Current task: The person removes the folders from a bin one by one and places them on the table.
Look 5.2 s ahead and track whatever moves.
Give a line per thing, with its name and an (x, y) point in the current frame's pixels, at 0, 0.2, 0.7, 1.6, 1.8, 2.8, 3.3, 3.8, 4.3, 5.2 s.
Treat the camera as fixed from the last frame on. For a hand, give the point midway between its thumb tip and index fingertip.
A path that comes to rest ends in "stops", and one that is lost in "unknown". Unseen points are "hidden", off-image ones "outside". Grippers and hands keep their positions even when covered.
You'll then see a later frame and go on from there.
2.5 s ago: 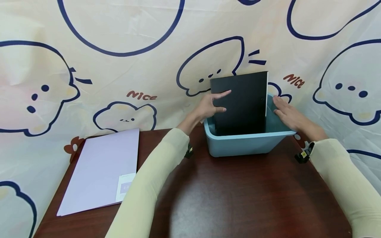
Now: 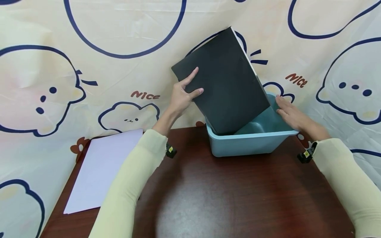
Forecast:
black folder: (222, 83) (219, 82) (213, 76) (193, 79) (189, 81) (178, 96) (169, 106) (159, 121) (162, 135) (171, 150)
left hand: (197, 79) (194, 78) (184, 73) (162, 73) (158, 75) (147, 85) (137, 91) (130, 102) (135, 115) (149, 129)

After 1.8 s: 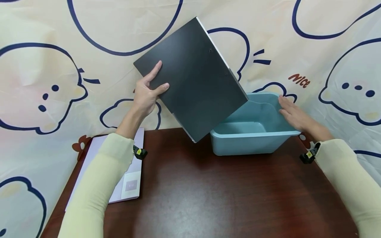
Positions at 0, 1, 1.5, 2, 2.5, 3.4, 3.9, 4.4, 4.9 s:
black folder: (192, 81) (181, 95) (172, 105) (162, 120) (165, 135) (173, 149) (177, 153) (179, 155) (179, 158)
left hand: (162, 74) (151, 83) (141, 90) (133, 101) (138, 114) (151, 128) (156, 132) (159, 135) (160, 139)

